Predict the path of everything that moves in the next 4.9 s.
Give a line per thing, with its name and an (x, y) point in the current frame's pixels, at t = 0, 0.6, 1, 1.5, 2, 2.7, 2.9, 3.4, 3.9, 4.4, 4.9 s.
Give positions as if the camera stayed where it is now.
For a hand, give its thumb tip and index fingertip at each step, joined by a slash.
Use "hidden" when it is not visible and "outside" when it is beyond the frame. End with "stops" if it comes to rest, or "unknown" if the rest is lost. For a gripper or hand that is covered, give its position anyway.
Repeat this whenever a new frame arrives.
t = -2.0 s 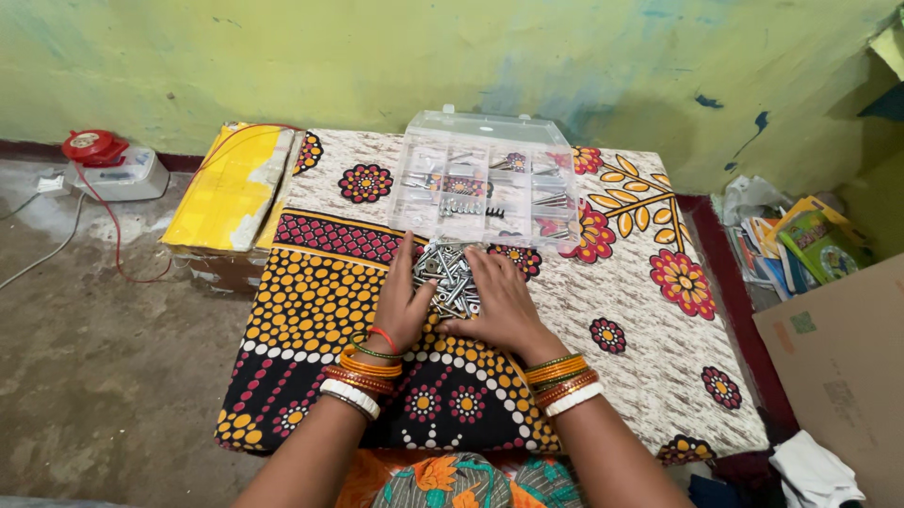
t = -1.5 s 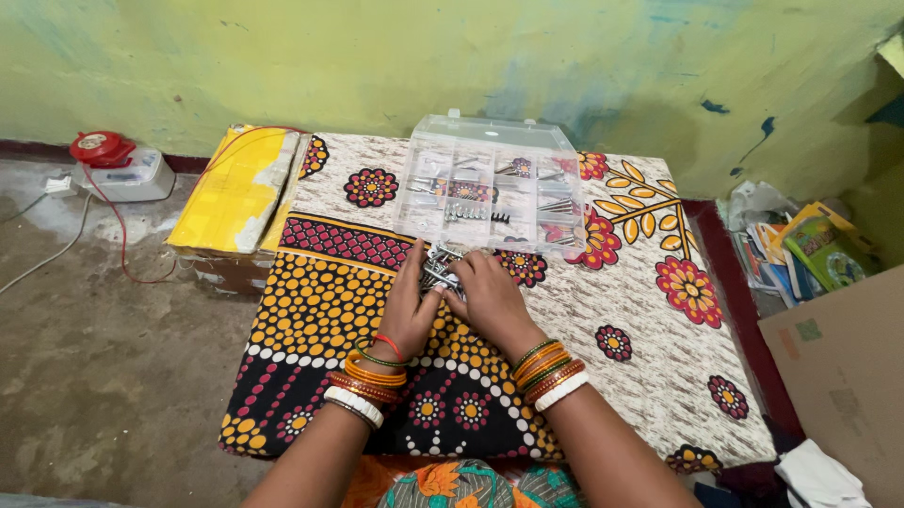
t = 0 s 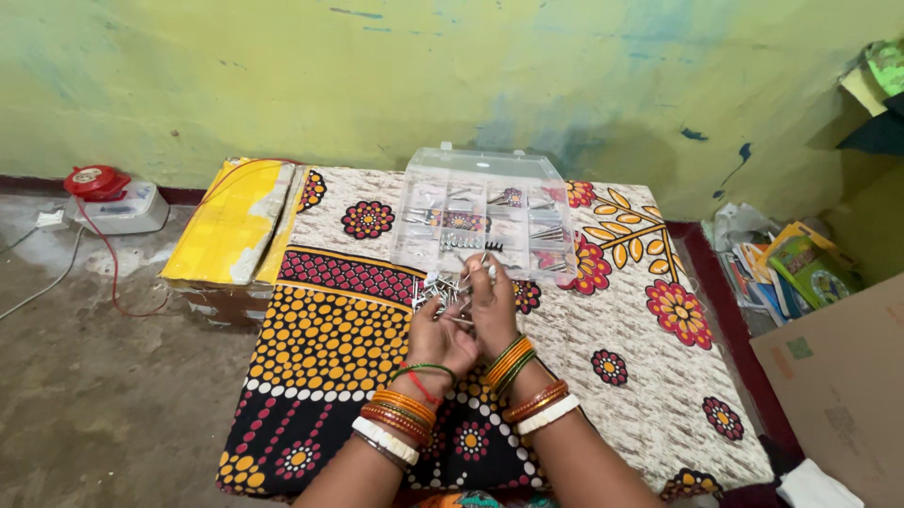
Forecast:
bunch of silver screws: (451, 295) (452, 311) (449, 306) (431, 289) (436, 295) stops
left hand: (440, 294)/(472, 293) (440, 282)/(452, 280) (437, 279)/(460, 266) (417, 266)/(444, 246) (419, 270)/(449, 250) stops
right hand: (475, 261)/(465, 271) (464, 297)/(447, 281) (515, 281)/(501, 260) (500, 302)/(488, 296) (500, 333)/(489, 344) (479, 355)/(457, 351) (503, 329)/(481, 333) (516, 328)/(510, 330) (520, 337)/(494, 340) (531, 304)/(518, 284) (460, 314)/(459, 298)

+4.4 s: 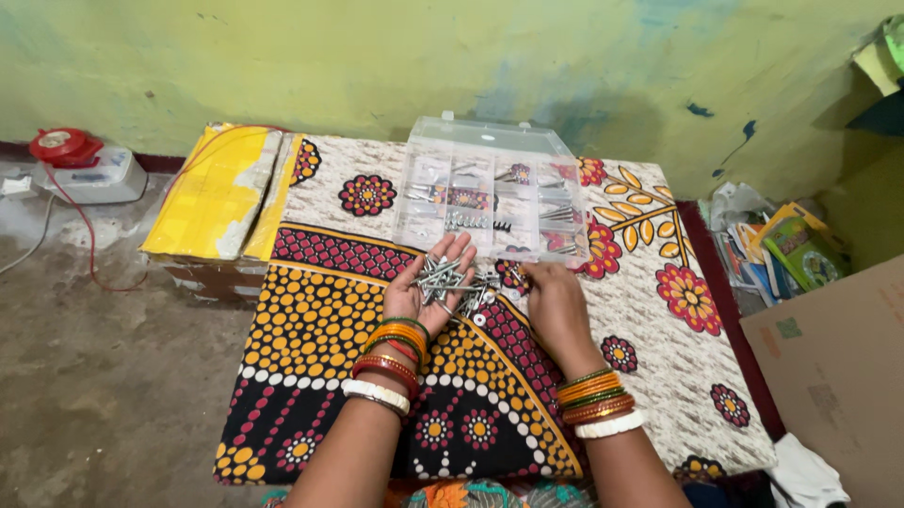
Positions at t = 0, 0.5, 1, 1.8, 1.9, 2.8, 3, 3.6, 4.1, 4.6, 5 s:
long silver screw: hidden (453, 285) (464, 290) (559, 195) (556, 196) hidden hidden hidden hidden hidden hidden
short silver bolt: hidden hidden hidden hidden hidden hidden hidden hidden (460, 277) (472, 223) (461, 226)
left hand: (420, 253)/(452, 233) (422, 255)/(456, 234) (424, 258)/(457, 237) (439, 255)/(472, 240) (439, 256)/(471, 239) (429, 254)/(464, 238) (425, 250)/(463, 233) (422, 254)/(459, 238) stops
right hand: (539, 286)/(526, 266) (468, 296)/(467, 280) (464, 299)/(461, 280) (555, 199)/(573, 193) (558, 199)/(577, 191) (507, 242)/(500, 234) (479, 266)/(477, 254) (456, 287)/(456, 270) (465, 282)/(467, 273) (480, 224)/(479, 219) (471, 229)/(472, 222)

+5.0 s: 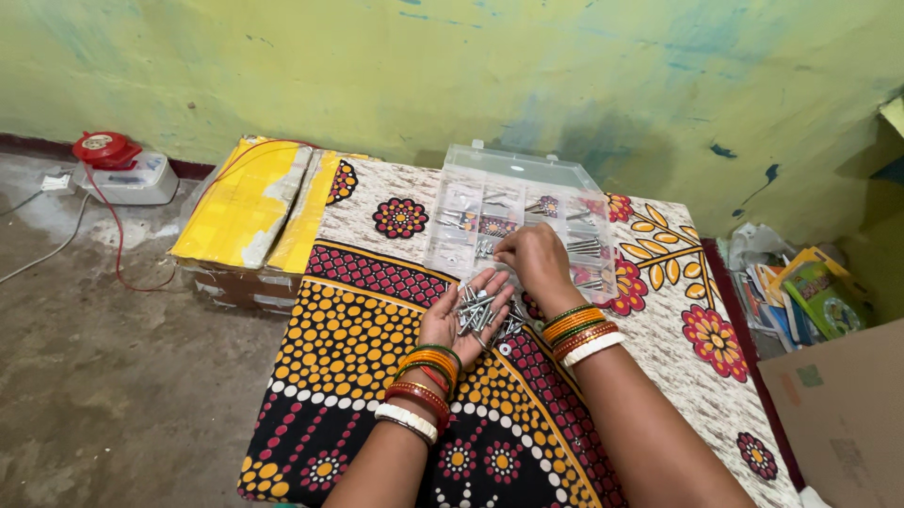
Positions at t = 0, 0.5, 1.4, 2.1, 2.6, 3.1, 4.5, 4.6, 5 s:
bunch of silver screws: (475, 309) (475, 308) (474, 309) (467, 322) (464, 325) (459, 316) (471, 306) stops
long silver screw: hidden hidden hidden hidden hidden (463, 301) (599, 241) (600, 240) hidden
right hand: (499, 256)/(501, 250) (500, 247)/(499, 238) (508, 252)/(518, 240) (478, 316)/(474, 307) (470, 314)/(467, 309) (470, 303)/(475, 292) (594, 237)/(605, 237) (602, 240)/(608, 237) (526, 298)/(527, 291)

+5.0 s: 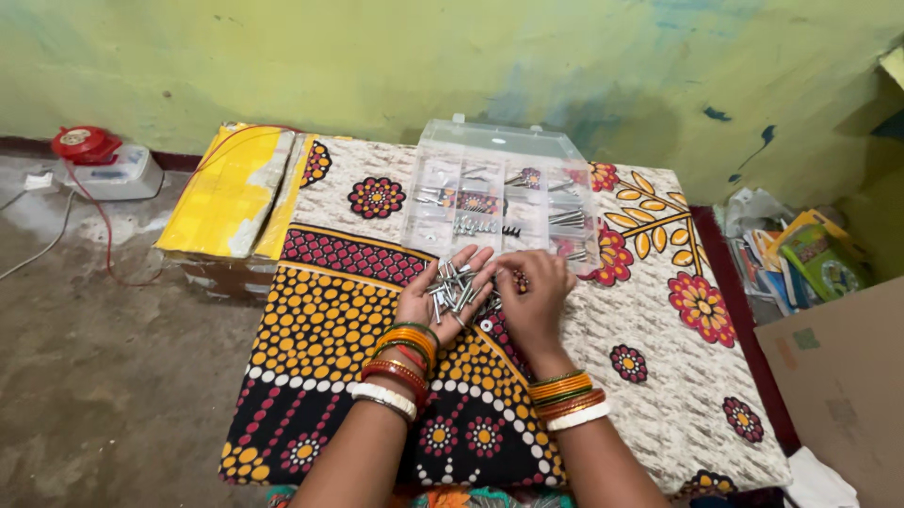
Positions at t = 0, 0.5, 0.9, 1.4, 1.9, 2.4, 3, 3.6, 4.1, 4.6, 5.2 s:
silver screw: hidden hidden hidden (462, 292) (504, 261) (579, 169) (559, 176) hidden hidden hidden hidden
right hand: (501, 272)/(502, 266) (461, 310)/(451, 293) (450, 308)/(443, 297) (468, 295)/(470, 284) (506, 272)/(506, 257) (585, 167)/(594, 165) (564, 182)/(570, 174) (482, 286)/(482, 274) (459, 311)/(458, 295) (457, 307)/(458, 296) (483, 277)/(478, 268)

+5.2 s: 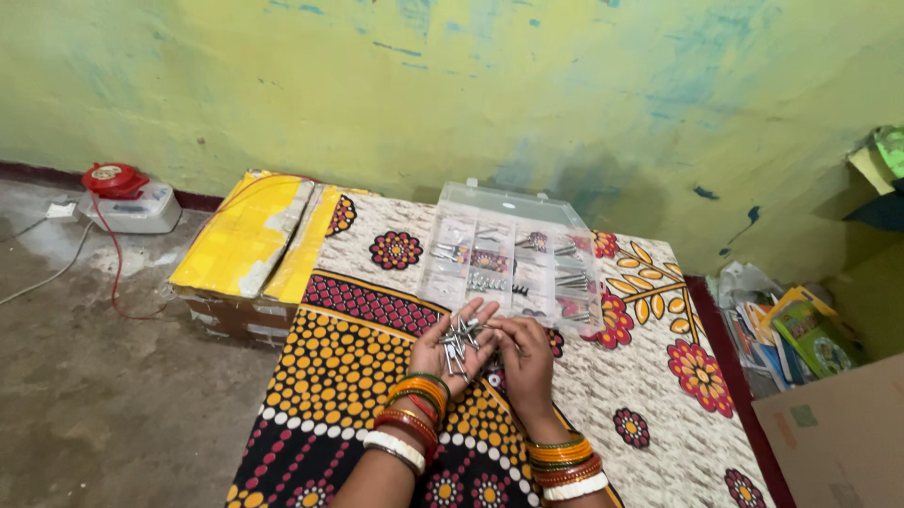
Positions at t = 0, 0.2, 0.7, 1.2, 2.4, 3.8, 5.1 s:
small silver screw: (484, 326) (494, 283) (468, 243) hidden hidden hidden hidden
right hand: (499, 332)/(495, 323) (500, 289)/(499, 283) (473, 248)/(473, 240) (492, 290)/(489, 285) (480, 342)/(481, 332) (471, 344)/(479, 332) (513, 326)/(507, 311)

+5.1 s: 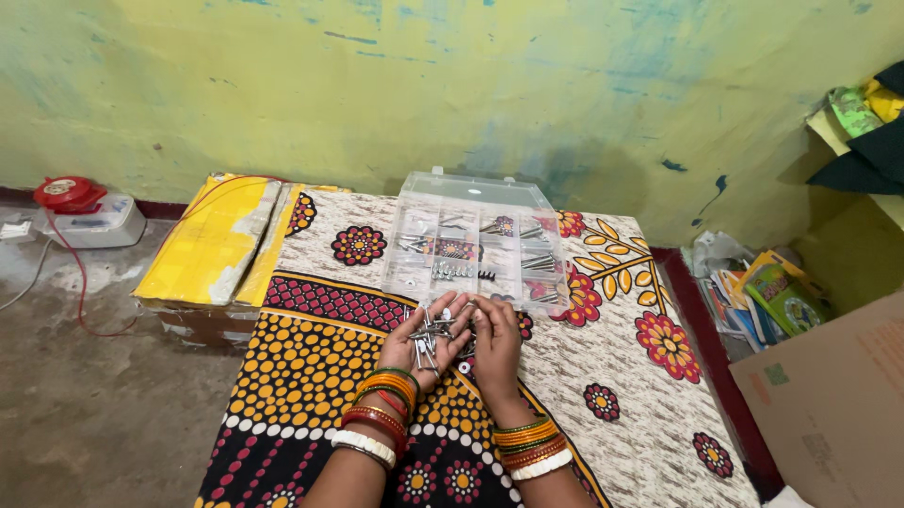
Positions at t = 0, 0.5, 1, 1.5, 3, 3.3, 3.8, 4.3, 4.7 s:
thin silver screw: (472, 303) (491, 297) (475, 229) hidden hidden hidden hidden hidden hidden
small silver screw: hidden hidden hidden hidden (435, 322) (438, 321) (461, 301) (426, 232) hidden
right hand: (479, 311)/(473, 298) (484, 311)/(494, 290) (482, 223)/(486, 219) (482, 226)/(481, 221) (442, 331)/(441, 321) (447, 326)/(447, 317) (469, 303)/(466, 292) (435, 234)/(431, 219) (453, 309)/(445, 299)

